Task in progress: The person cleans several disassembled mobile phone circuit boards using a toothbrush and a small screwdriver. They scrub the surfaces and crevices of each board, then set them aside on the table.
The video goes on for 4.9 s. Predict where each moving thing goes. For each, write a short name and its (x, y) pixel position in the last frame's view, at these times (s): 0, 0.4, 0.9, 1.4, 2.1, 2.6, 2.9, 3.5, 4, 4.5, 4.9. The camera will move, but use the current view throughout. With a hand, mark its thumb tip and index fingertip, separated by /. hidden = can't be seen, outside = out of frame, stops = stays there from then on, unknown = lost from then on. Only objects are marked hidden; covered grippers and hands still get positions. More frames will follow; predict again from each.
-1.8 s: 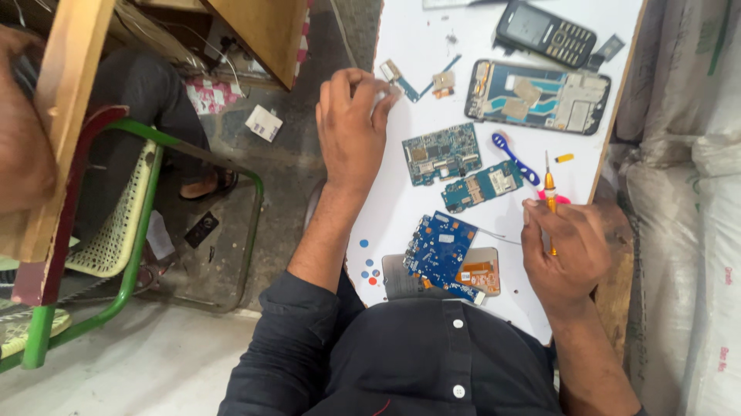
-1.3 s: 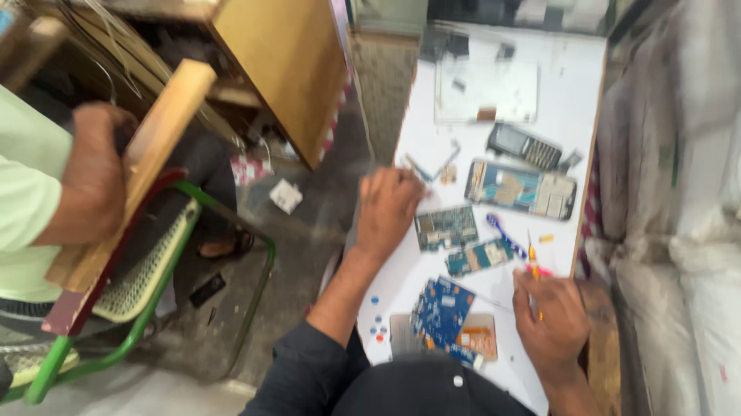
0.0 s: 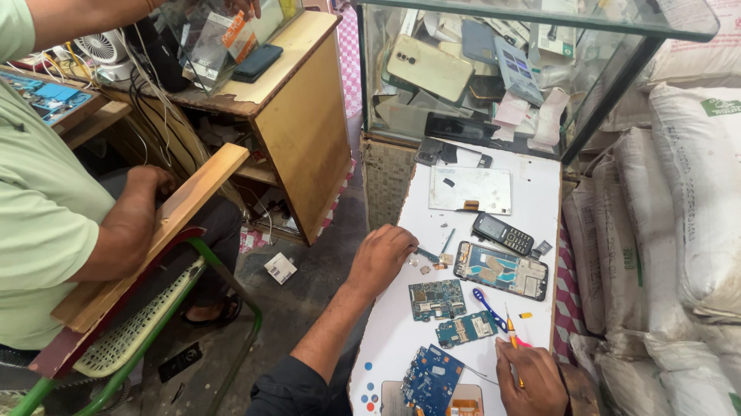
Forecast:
small yellow screwdriver: (514, 343) (516, 341) (519, 336) (519, 339) (518, 332) (460, 370) (461, 366) (532, 356) (534, 340) (535, 339) (538, 335)
blue circuit board with wire: (432, 378) (432, 378) (432, 378) (432, 378) (432, 378) (444, 367) (443, 356) (482, 335) (472, 323) stops
left hand: (413, 250)/(413, 245) (405, 249)/(401, 242) (400, 259)/(398, 254) (399, 264)/(404, 256) (417, 399)/(436, 349) (420, 388)/(436, 339) (426, 378)/(433, 336) (443, 339)/(438, 298) (438, 329)/(439, 302) (431, 330)/(434, 302) (431, 329)/(436, 303)
right hand: (500, 353)/(503, 344) (503, 350)/(505, 338) (503, 343)/(506, 338) (506, 343)/(506, 335) (505, 339)/(506, 332) (453, 395)/(455, 372) (446, 403)/(449, 365) (512, 364)/(517, 352) (520, 350)/(522, 335) (518, 350)/(518, 333) (519, 339)/(521, 328)

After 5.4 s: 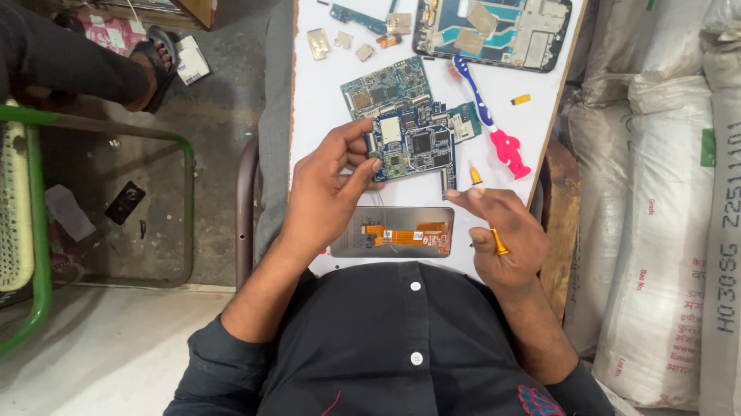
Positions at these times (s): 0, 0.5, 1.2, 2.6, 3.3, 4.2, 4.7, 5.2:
small yellow screwdriver: (484, 202) (473, 199) (483, 182) (458, 197) (453, 197) (467, 191) (468, 192) (455, 193)
left hand: (378, 161)/(373, 120) (390, 164)/(379, 122) (416, 181)/(417, 142) (420, 181)/(409, 135) (418, 178)/(408, 138) (417, 178)/(411, 138) stops
right hand: (468, 228)/(475, 186) (460, 210)/(466, 192) (470, 181)/(475, 167) (454, 191)/(450, 179) (451, 197)/(443, 175) (461, 186)/(456, 171) (461, 188)/(455, 170) (453, 195)/(441, 175)

